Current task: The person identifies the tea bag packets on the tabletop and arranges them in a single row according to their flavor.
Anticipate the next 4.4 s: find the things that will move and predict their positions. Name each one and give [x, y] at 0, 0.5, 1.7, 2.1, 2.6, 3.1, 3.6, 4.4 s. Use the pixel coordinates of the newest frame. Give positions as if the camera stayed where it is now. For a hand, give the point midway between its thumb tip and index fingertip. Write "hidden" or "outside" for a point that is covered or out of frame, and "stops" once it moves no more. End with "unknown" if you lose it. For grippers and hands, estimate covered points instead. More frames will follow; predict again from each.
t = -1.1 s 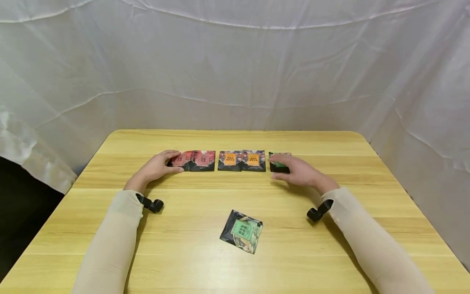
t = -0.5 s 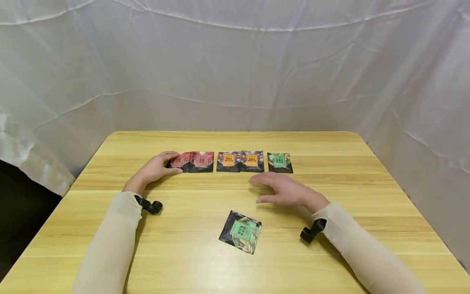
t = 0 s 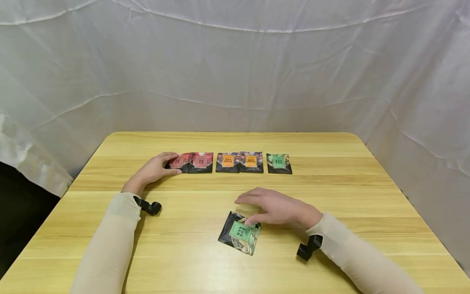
green-label tea bag packet: [240, 233] [240, 233] [256, 209] [266, 203] [287, 198] [301, 192] [312, 185] [312, 170]
right hand: [242, 212] [234, 231] [250, 216] [257, 210] [278, 204] [291, 195] [304, 187] [307, 173]

